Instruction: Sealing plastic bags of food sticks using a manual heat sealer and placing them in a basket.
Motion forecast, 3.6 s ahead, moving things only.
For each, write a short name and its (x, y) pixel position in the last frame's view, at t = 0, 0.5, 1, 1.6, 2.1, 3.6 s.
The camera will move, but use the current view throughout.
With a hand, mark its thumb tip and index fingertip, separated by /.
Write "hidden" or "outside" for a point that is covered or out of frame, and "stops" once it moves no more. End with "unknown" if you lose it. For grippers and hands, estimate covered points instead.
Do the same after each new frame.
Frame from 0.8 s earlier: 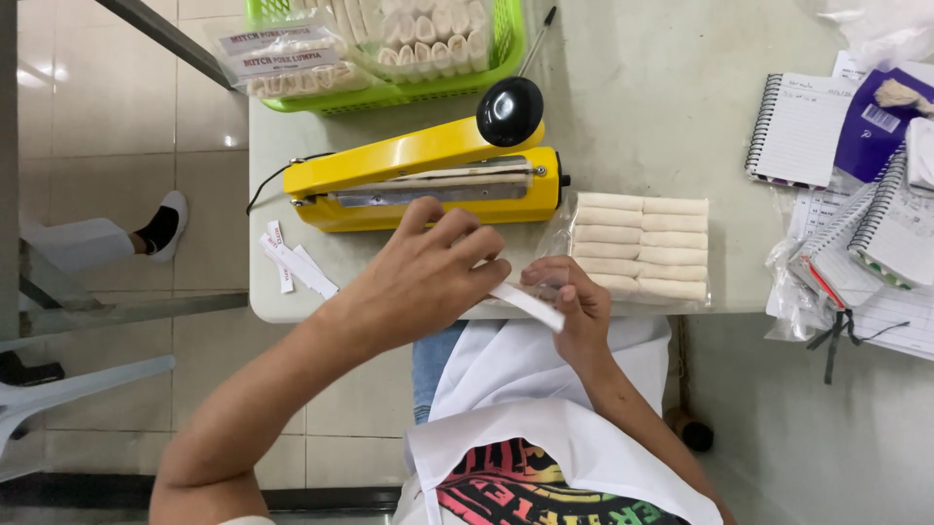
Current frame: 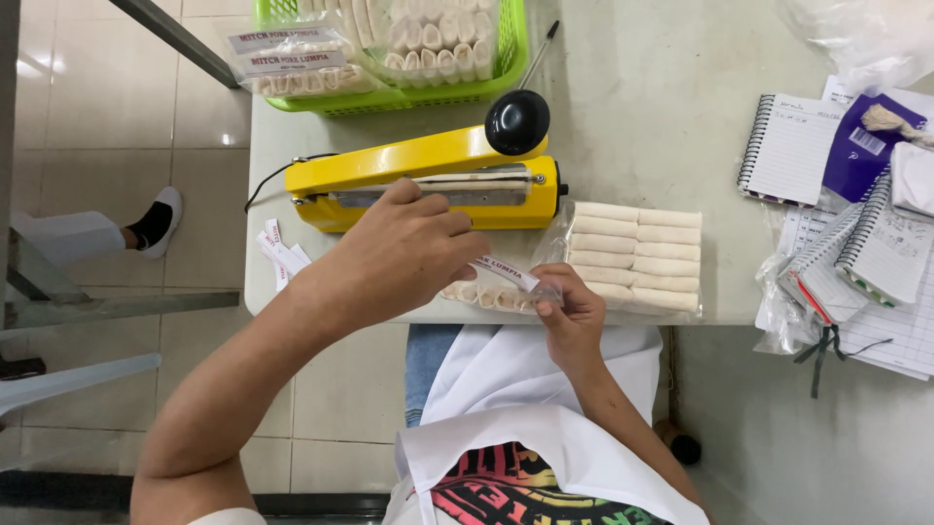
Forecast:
white printed label strip: (506, 273) (527, 284) (532, 288) (524, 297) (512, 293) (429, 195)
clear bag of food sticks: (496, 296) (509, 296) (521, 303) (517, 304) (506, 300) (450, 273)
left hand: (472, 273)/(471, 258) (496, 280)/(485, 275) (511, 289)/(499, 291) (503, 297)/(511, 291) (479, 286)/(480, 287) (432, 223)/(439, 224)
right hand: (540, 304)/(531, 290) (532, 299)/(528, 285) (541, 286)/(539, 288) (568, 280)/(545, 277) (575, 282)/(544, 286) (510, 144)/(535, 171)

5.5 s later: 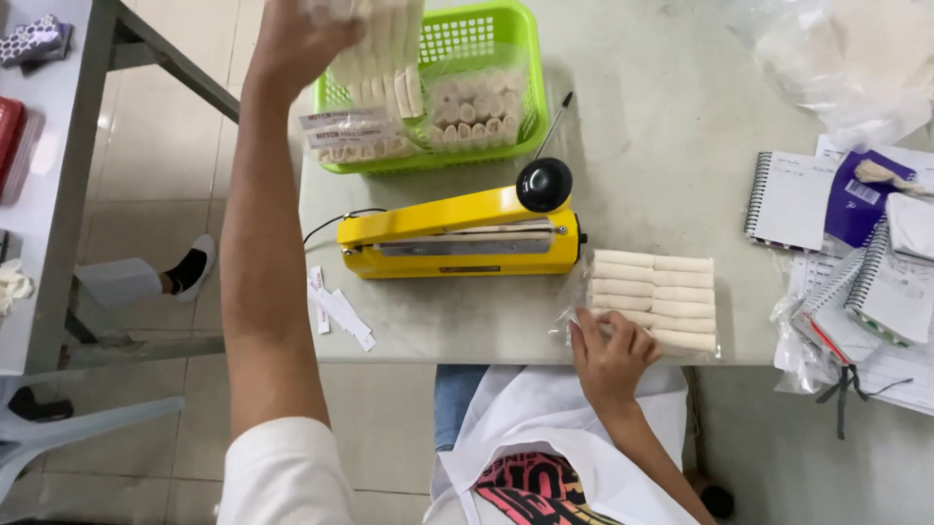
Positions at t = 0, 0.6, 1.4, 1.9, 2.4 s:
clear bag of food sticks: (649, 300) (649, 300) (618, 337) (552, 345) (540, 330)
right hand: (569, 320)/(581, 312) (567, 313)/(561, 309) (691, 335)/(681, 325) (584, 353)/(579, 321) (577, 311)/(568, 308)

